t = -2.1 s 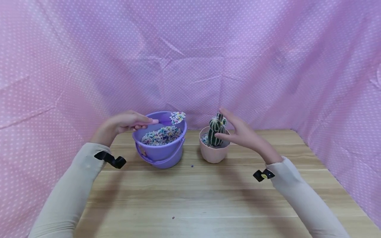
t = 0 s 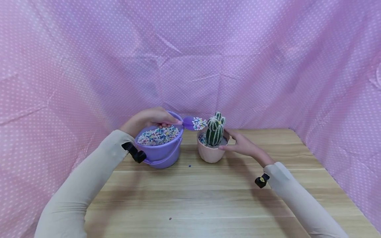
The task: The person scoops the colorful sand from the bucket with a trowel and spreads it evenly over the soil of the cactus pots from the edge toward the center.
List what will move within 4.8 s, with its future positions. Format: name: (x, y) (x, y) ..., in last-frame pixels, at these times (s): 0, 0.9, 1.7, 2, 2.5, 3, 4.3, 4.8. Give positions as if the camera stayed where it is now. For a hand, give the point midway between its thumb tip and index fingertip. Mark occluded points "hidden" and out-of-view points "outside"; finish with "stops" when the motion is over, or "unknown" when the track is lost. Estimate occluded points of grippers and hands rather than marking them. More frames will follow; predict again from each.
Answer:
left hand: (176, 125) (177, 126) (179, 125) (180, 124) (182, 124) stops

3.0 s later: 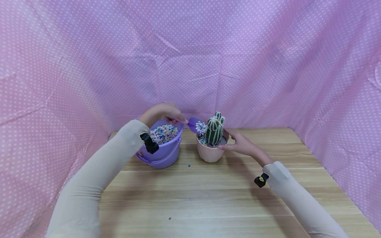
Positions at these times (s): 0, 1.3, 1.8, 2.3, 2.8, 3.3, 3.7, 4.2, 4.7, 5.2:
purple trowel with pink handle: (193, 124) (193, 125) (193, 125) (195, 125) (195, 125) (196, 123) (188, 117) (170, 113) (158, 116) (150, 122)
left hand: (181, 123) (182, 122) (183, 125) (183, 126) (187, 125) (188, 121) (178, 118) (157, 116) (142, 120) (137, 122)
right hand: (220, 137) (219, 137) (219, 137) (219, 137) (219, 137) (219, 138) (220, 138) (220, 137) (224, 129) (204, 112)

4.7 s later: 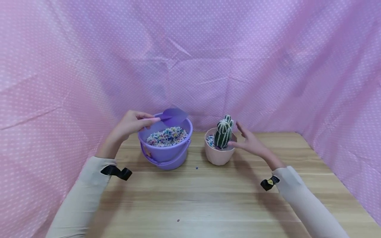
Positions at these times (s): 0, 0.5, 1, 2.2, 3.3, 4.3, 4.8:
purple trowel with pink handle: (168, 118) (160, 123) (156, 126) (157, 129) (159, 133) stops
left hand: (153, 120) (148, 123) (143, 124) (144, 123) (149, 132) (152, 134) (152, 134)
right hand: (232, 132) (214, 114) (182, 131) stops

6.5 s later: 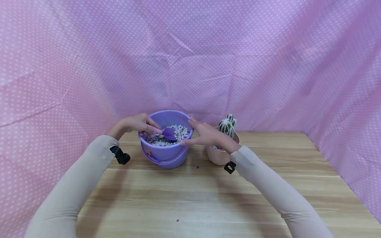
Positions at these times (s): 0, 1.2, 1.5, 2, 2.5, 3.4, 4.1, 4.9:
purple trowel with pink handle: (166, 133) (160, 127) (159, 124) (158, 122) (159, 121) (161, 120) (169, 121) (177, 123)
left hand: (158, 133) (145, 127) (144, 126) (142, 124) (144, 123) (145, 122) (153, 123) (160, 125)

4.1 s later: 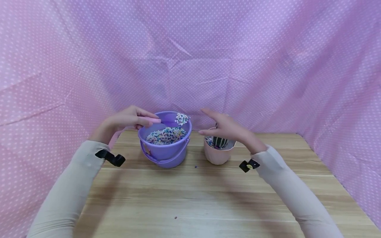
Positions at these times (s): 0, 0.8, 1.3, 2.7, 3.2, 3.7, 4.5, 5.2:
purple trowel with pink handle: (168, 121) (176, 123) (181, 125) (196, 139) (203, 141) (206, 144) stops
left hand: (153, 123) (160, 125) (165, 127) (180, 140) (189, 143) (193, 145) (198, 144) (198, 143)
right hand: (199, 121) (233, 130) (226, 137) stops

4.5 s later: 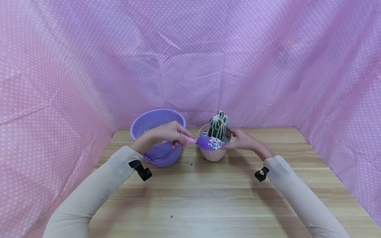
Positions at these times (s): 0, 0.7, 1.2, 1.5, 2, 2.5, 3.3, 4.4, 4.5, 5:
left hand: (193, 143) (193, 142) (194, 142) (194, 141) (196, 140) (193, 141) (195, 139) (194, 134) (194, 134) (195, 131)

